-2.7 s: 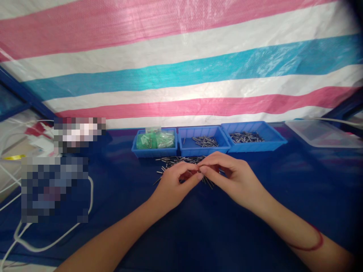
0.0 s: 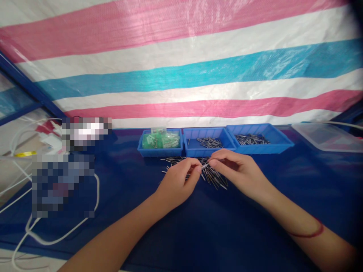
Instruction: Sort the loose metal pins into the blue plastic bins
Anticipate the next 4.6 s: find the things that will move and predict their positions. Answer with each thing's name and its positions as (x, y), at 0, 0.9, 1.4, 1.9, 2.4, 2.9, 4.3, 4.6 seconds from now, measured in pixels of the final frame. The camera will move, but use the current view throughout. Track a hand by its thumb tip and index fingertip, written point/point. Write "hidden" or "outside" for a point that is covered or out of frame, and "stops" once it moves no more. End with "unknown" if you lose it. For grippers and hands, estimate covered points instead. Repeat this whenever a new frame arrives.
thin metal pin: (205, 165) (200, 168) (237, 130) hidden hidden hidden hidden hidden
thin metal pin: hidden hidden hidden hidden (201, 167) (205, 168) (238, 131) hidden
left hand: (201, 169)/(203, 169) (205, 172)/(203, 170) (201, 175)/(200, 165) (196, 175)/(195, 174) (197, 168)/(198, 169) (202, 172)/(202, 174) (197, 172)/(196, 169) (188, 166)/(186, 165)
right hand: (211, 164)/(209, 166) (211, 170)/(207, 167) (242, 139)/(240, 140) (247, 137)/(247, 135) (207, 174)/(201, 167) (211, 166)/(210, 168) (246, 139)/(243, 141) unknown

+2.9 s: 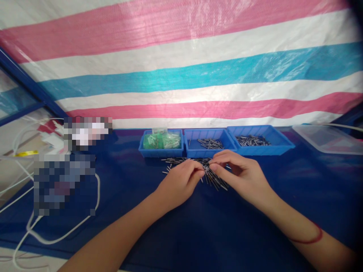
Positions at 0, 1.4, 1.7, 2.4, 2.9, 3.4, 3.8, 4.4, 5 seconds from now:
thin metal pin: (206, 168) (239, 132) hidden hidden hidden hidden hidden hidden hidden
thin metal pin: hidden hidden hidden hidden (198, 171) (203, 173) (203, 170) (203, 170) (208, 169)
left hand: (203, 172)/(203, 175) (198, 172)/(197, 169) (189, 167)/(187, 166) (180, 186)/(180, 191) (196, 172)/(195, 177) (203, 167)/(198, 165) (201, 162)/(199, 162) (203, 166)/(202, 165) (206, 171)/(206, 173)
right hand: (212, 167)/(212, 168) (247, 140)/(244, 142) unknown

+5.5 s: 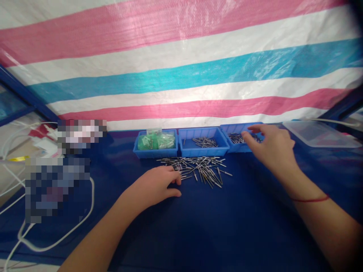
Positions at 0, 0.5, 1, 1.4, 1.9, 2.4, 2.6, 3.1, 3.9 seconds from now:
thin metal pin: hidden hidden hidden (188, 169) (186, 167) (199, 165) (201, 166) (238, 135) hidden
left hand: (180, 194)/(179, 188) (177, 196)/(176, 190) (174, 181)/(176, 187) (193, 169)/(194, 169) (195, 168)/(195, 167) (193, 165)/(194, 164) (198, 170)/(198, 169) (185, 173)/(187, 173) (186, 175)/(187, 177)
right hand: (246, 133)/(248, 130) (225, 146)/(223, 143) (207, 164)/(205, 164) (193, 179)/(189, 185) (193, 177)/(190, 182) (201, 170)/(201, 169) (207, 164)/(207, 168) (246, 134)/(247, 135) (215, 154)/(213, 153)

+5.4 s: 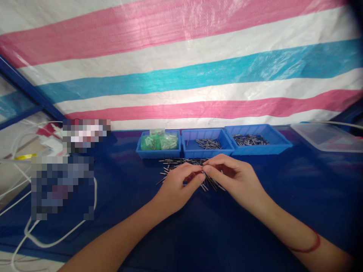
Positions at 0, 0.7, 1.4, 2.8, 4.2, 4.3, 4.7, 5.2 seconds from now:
thin metal pin: (202, 171) (195, 170) (254, 124) hidden hidden hidden hidden hidden
left hand: (204, 177)/(207, 173) (201, 174)/(197, 173) (203, 191)/(208, 190) (207, 178)/(210, 175) (195, 182)/(195, 177) (194, 184)/(191, 178) (189, 183)/(188, 184) (195, 169)/(196, 168)
right hand: (205, 170)/(205, 169) (207, 172)/(203, 172) (265, 129)/(260, 134) (207, 171)/(204, 173) (277, 132)/(279, 135) (278, 131)/(281, 134) (238, 143)/(238, 145) (201, 175)/(200, 181)

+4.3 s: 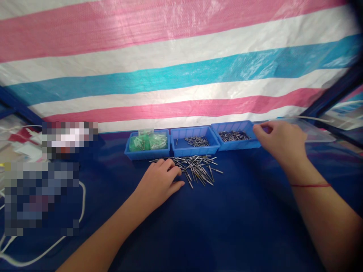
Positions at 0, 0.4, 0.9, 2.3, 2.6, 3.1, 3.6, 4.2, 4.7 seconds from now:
thin metal pin: hidden hidden (185, 170) (212, 131) (233, 126) hidden hidden hidden hidden
left hand: (183, 183)/(180, 177) (178, 182)/(177, 183) (182, 168)/(184, 166) (181, 168)/(182, 165) (179, 172)/(180, 168) (177, 175)/(175, 176) (185, 171)/(185, 171) (192, 177)/(193, 177) (187, 170)/(185, 171)
right hand: (256, 127)/(259, 130) (222, 140)/(222, 142) (188, 173)/(187, 179) (221, 138)/(219, 143) (241, 129)/(241, 132) (216, 144)/(215, 142) (192, 168)/(188, 164) (191, 170)/(188, 173) (193, 170)/(188, 172)

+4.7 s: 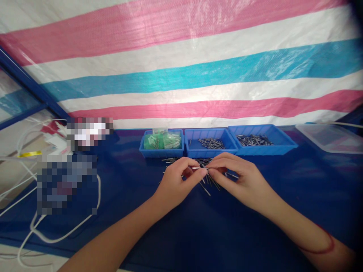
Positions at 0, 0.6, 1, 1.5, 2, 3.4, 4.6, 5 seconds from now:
thin metal pin: (198, 168) (252, 135) hidden hidden hidden hidden hidden hidden
left hand: (205, 171)/(202, 172) (196, 176)/(196, 175) (196, 175)/(193, 175) (201, 170)/(200, 171) (206, 174)/(208, 174) (192, 183)/(195, 184) (209, 176)/(210, 178) (205, 172)/(200, 170)
right hand: (212, 172)/(206, 173) (261, 135)/(261, 138) (239, 145)/(238, 144) (205, 173)/(201, 172) (207, 170)/(204, 170) unknown

